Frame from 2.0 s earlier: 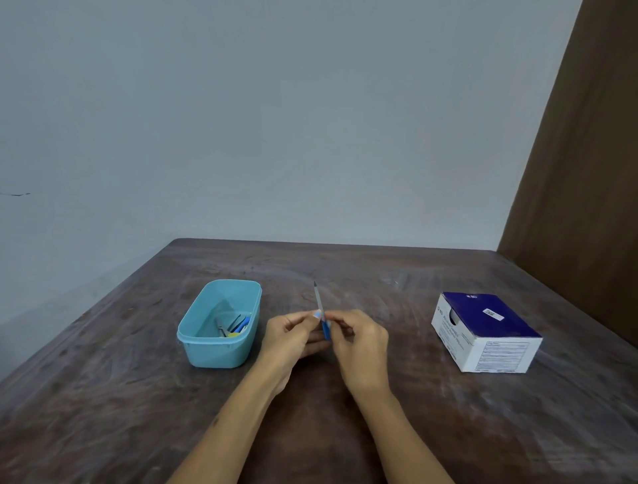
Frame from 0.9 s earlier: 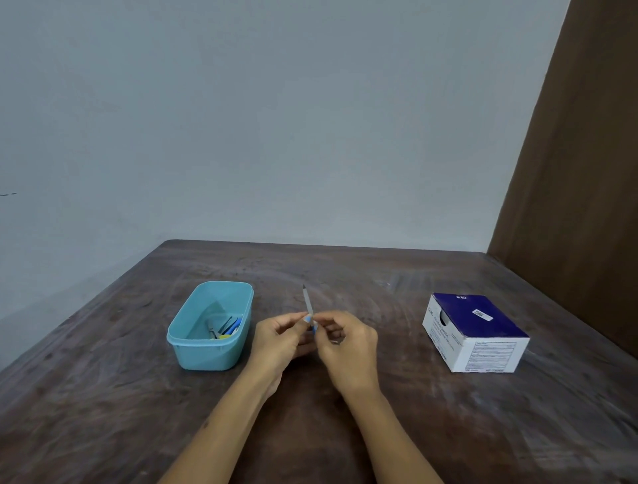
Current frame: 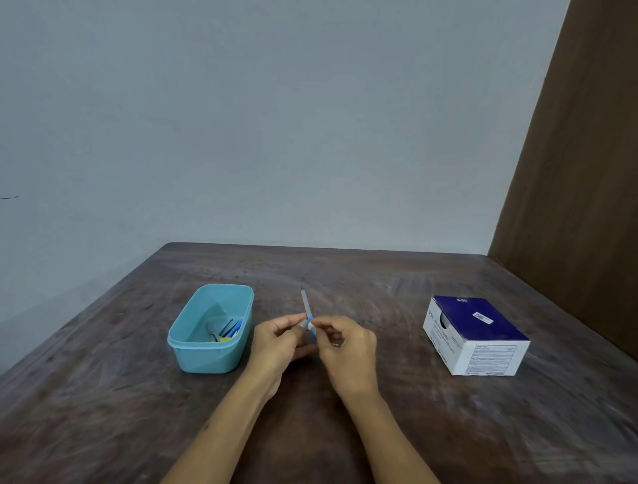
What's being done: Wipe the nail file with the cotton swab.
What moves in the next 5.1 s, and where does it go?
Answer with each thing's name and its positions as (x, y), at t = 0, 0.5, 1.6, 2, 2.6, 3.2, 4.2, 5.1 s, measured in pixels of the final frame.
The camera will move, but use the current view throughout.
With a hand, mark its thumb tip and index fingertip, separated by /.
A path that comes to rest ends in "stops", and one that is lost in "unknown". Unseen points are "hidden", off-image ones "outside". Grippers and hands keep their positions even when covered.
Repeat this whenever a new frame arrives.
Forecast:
nail file with blue handle: (309, 315) (308, 316) (306, 314) (308, 317) (321, 331) (327, 336) (325, 336) (321, 327)
small white cotton swab: (307, 325) (307, 323) (304, 325) (308, 325) (320, 324) stops
left hand: (306, 325)/(312, 317) (309, 323)/(312, 319) (304, 325)/(306, 317) (308, 324)/(312, 316) (318, 339)/(325, 333) (323, 344)/(333, 338) (326, 351)/(335, 336) (312, 341)/(322, 325)
right hand: (317, 332)/(309, 320) (314, 336)/(310, 328) (313, 340)/(308, 333) (315, 334)/(309, 323) (322, 320)/(328, 311) (328, 319)/(339, 309) (322, 322)/(332, 310) (325, 325)/(337, 307)

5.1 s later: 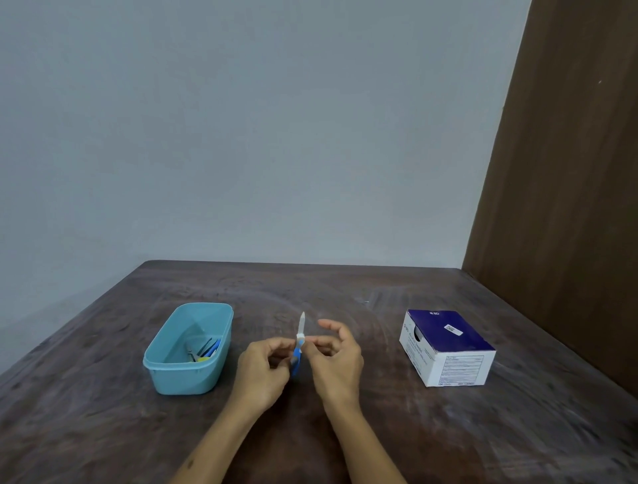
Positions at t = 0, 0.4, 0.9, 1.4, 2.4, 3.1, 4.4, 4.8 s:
nail file with blue handle: (299, 343) (302, 345) (304, 345) (280, 327) (286, 329) (289, 335) (289, 329) (232, 296)
small white cotton swab: (300, 337) (303, 334) (310, 330) (280, 346) (285, 334) (287, 337) (287, 331) (294, 352)
left hand: (291, 357)/(301, 341) (291, 360)/(301, 342) (295, 359)/(302, 340) (280, 346)/(281, 327) (286, 333)/(284, 326) (284, 334)/(284, 326) (288, 330)/(289, 322) (229, 296)/(231, 289)
right hand: (303, 341)/(315, 322) (306, 338)/(319, 319) (312, 332)/(329, 313) (288, 353)/(281, 348) (290, 351)/(300, 323) (294, 351)/(301, 326) (294, 354)/(298, 329) (300, 349)/(305, 326)

